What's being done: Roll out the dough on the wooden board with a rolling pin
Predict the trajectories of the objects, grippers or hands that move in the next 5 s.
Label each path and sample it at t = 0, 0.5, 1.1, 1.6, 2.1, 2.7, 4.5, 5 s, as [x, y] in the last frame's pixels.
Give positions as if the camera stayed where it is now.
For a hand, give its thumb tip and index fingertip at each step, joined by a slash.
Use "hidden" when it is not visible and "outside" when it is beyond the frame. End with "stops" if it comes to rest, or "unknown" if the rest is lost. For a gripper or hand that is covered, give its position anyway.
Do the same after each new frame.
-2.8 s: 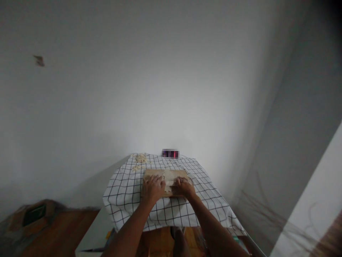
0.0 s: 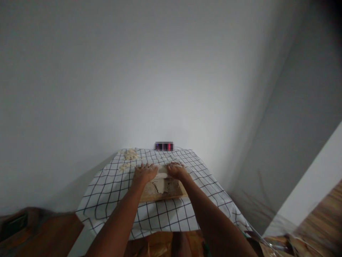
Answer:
wooden rolling pin: [162, 175] [162, 180] [163, 187] [162, 186] [161, 179] [160, 171] [162, 175] [163, 182]
right hand: [169, 169]/[167, 169] [170, 177]/[169, 176] [169, 185]/[167, 182] [170, 185]/[168, 182] [169, 173]/[168, 173] [168, 158]/[168, 160] [171, 172]/[169, 172] unknown

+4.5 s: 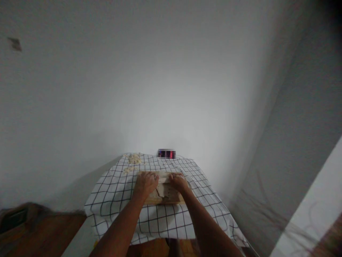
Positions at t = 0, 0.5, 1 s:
wooden rolling pin: [163, 181] [164, 187] [162, 191]

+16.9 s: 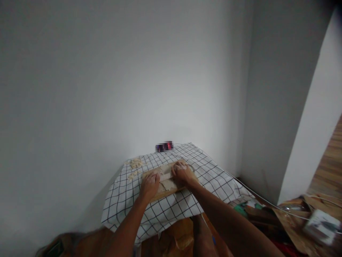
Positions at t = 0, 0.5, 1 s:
wooden rolling pin: [166, 177] [162, 183] [162, 178]
left hand: [158, 176]/[160, 176] [150, 182]/[153, 179] unknown

